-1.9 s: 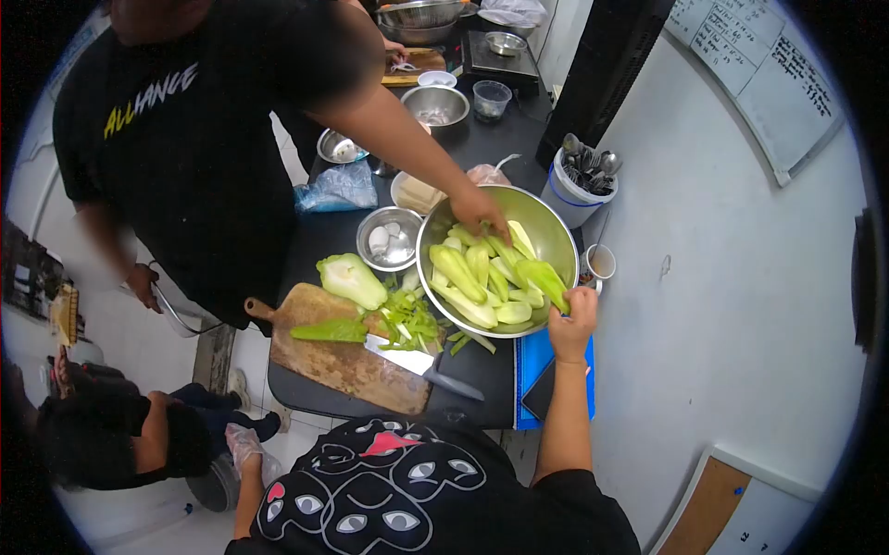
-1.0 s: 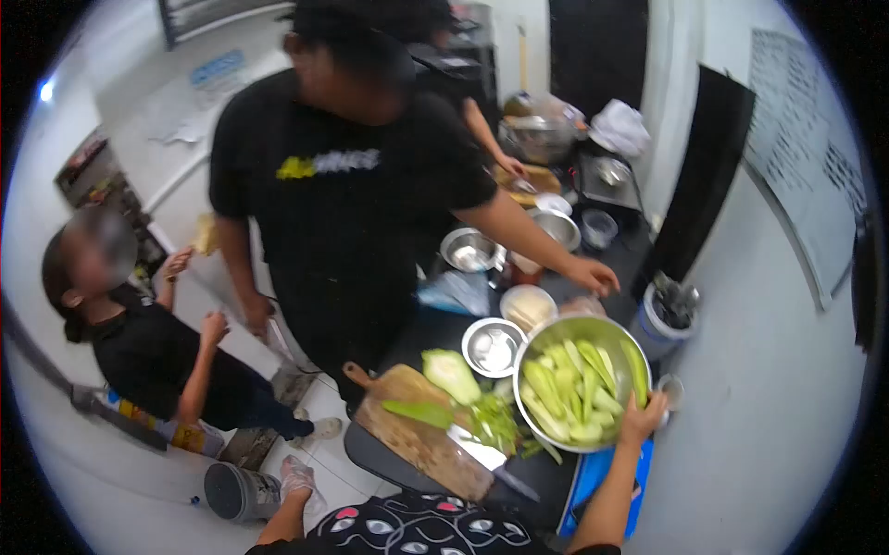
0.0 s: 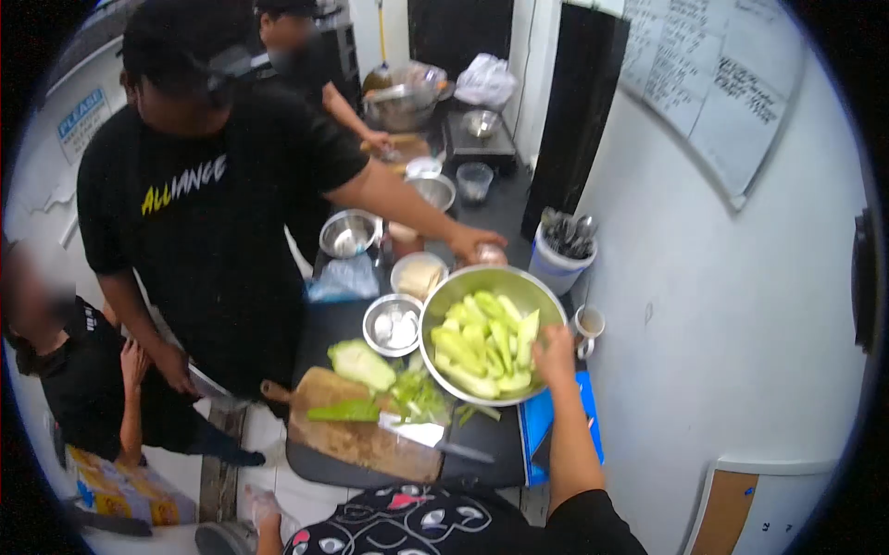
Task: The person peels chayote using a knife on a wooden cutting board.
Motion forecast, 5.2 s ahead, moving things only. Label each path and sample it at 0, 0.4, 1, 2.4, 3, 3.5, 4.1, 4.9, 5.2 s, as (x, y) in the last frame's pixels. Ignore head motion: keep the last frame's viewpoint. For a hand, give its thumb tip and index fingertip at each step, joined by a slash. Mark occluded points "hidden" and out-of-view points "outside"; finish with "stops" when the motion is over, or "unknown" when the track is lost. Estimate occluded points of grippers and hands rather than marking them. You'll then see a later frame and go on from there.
kitchen knife with gray handle: (433, 438) (433, 438) (433, 438) (433, 438) (433, 438) (431, 436) (429, 432) (416, 433) (411, 437)
left hand: (269, 496)/(255, 484) (264, 512)/(259, 498) (275, 517)/(253, 511) (275, 427)/(269, 423) (298, 433)/(282, 414) (321, 422)/(316, 394) (341, 428)/(342, 400) (340, 419)/(337, 401) (322, 404)/(327, 395)
right hand: (534, 346)/(544, 333) (502, 337)/(510, 322) (437, 293)/(432, 280) (490, 426)/(510, 388) (475, 430)/(479, 398) (472, 457)/(473, 434) (466, 454)/(459, 436) (436, 459)/(431, 439) (440, 462)/(425, 440)

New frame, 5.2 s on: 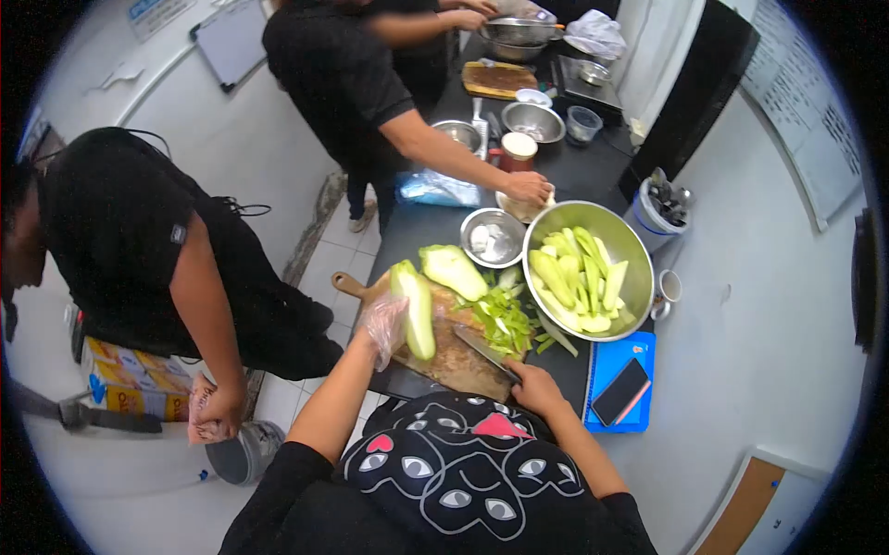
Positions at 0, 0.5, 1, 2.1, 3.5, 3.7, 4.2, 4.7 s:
kitchen knife with gray handle: (489, 357) (506, 282) (472, 282) (464, 365) (480, 340) (487, 324) (482, 331) (461, 378)
chayote quarter with green skin: (414, 308) (434, 276) (431, 289) (402, 273) (430, 318) (436, 335) (436, 343) (432, 353)
pale strip of chayote core: hidden hidden hidden hidden (450, 344) (454, 326) (499, 301) (476, 312)
left hand: (410, 305)/(416, 297) (373, 258)/(436, 249) (393, 240)/(408, 208) (380, 223)/(395, 210) (414, 264)/(436, 255) (437, 273)/(462, 273) (445, 304)/(460, 305) (431, 311)/(453, 309)
right hand: (517, 387)/(507, 361) (477, 350)/(494, 314) (457, 352)/(463, 314) (491, 394)/(490, 361) (493, 364)/(496, 333) (499, 352)/(502, 322) (497, 339)/(492, 358) (483, 398)/(481, 382)

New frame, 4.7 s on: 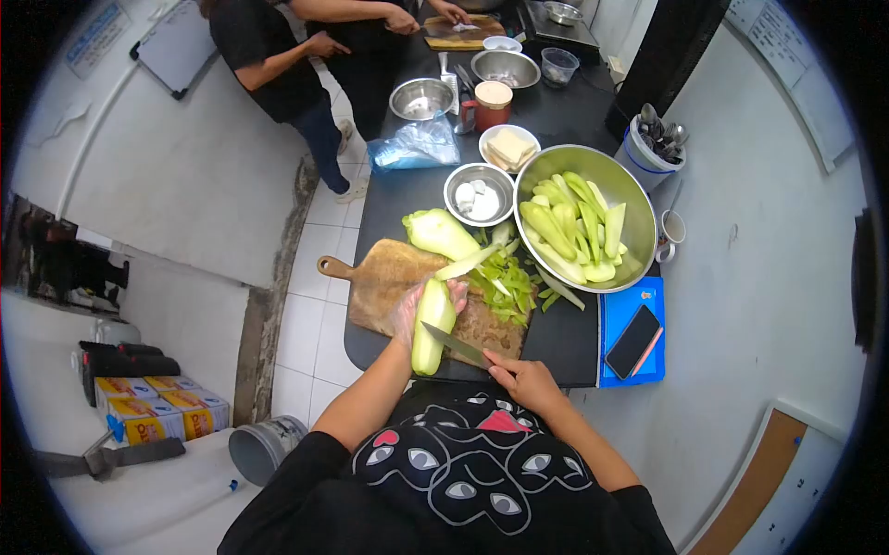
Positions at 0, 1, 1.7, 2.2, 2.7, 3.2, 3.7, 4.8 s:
kitchen knife with gray handle: (465, 351) (485, 313) (479, 314) (445, 324) (439, 302) (445, 298) (450, 306) (467, 331)
chayote quarter with green skin: (432, 327) (436, 325) (417, 328) (406, 303) (405, 304) (411, 300) (408, 304) (431, 325)
left hand: (422, 285)/(445, 279) (429, 289)/(447, 293) (415, 280)/(424, 294) (385, 328)/(386, 302) (391, 321)/(389, 301) (397, 325)/(396, 291) (404, 332)/(394, 296) (427, 345)/(421, 332)
right hand: (491, 370)/(487, 353) (486, 337)/(484, 340) (476, 337)/(478, 331) (456, 349)/(463, 337) (466, 338)/(450, 305) (471, 331)/(452, 301) (466, 327)/(455, 299) (489, 352)/(486, 338)

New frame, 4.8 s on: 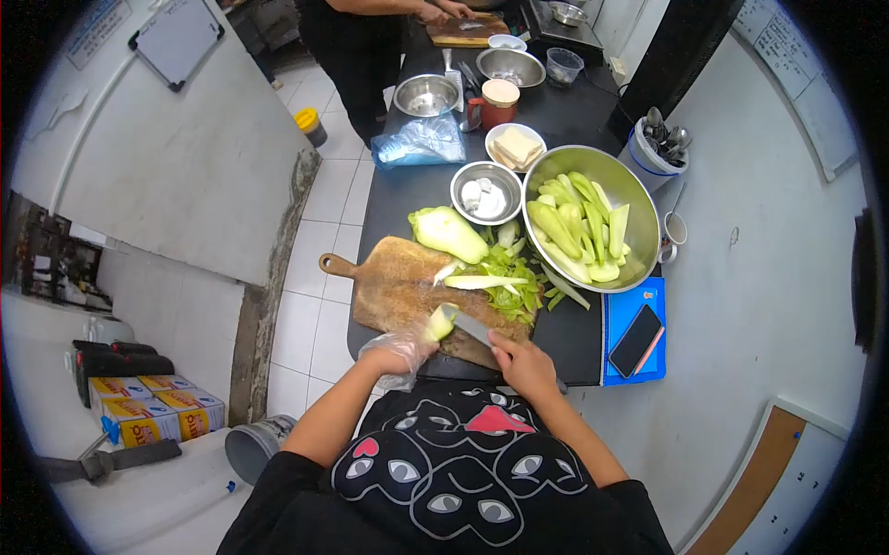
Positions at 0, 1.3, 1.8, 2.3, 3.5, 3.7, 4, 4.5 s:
kitchen knife with gray handle: (476, 330) (469, 340) (463, 329) (464, 309) (486, 278) (508, 277) (509, 257) (490, 280)
chayote quarter with green skin: (439, 325) (442, 324) (442, 325) (445, 320) (455, 292) (474, 314) (471, 286) (427, 250)
left hand: (435, 345)/(428, 331) (437, 350)/(427, 331) (438, 347)/(430, 328) (444, 342)/(438, 343) (444, 316)/(444, 311) (453, 334)/(447, 306) (416, 294)/(456, 300) (412, 250)/(432, 237)
right hand: (498, 351)/(495, 337) (496, 360)/(490, 347) (482, 349)/(479, 337) (480, 332)/(474, 324) (469, 312)/(470, 311) (477, 312)/(483, 309) (472, 312)/(481, 281) (486, 317)/(494, 286)

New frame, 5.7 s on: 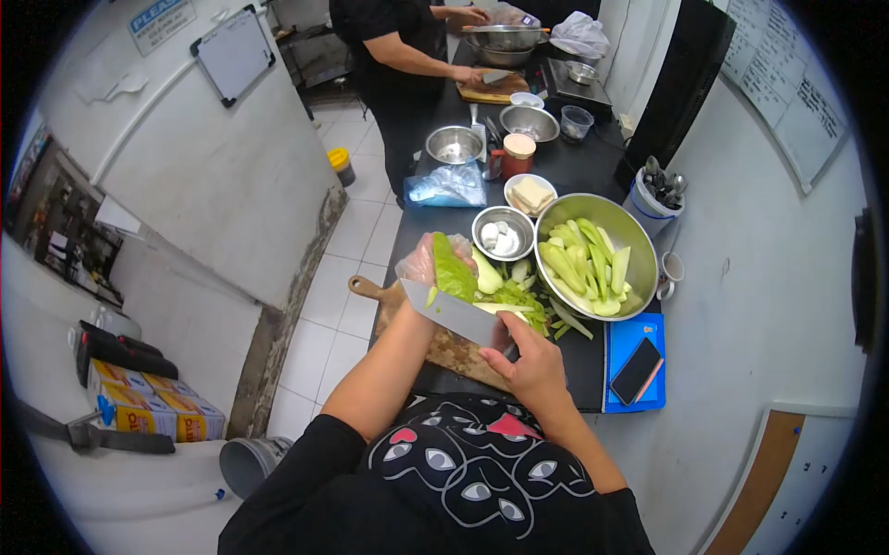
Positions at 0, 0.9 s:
left hand: (434, 232)/(448, 247) (443, 220)/(462, 229)
right hand: (483, 353)/(504, 313) (471, 349)/(486, 288)

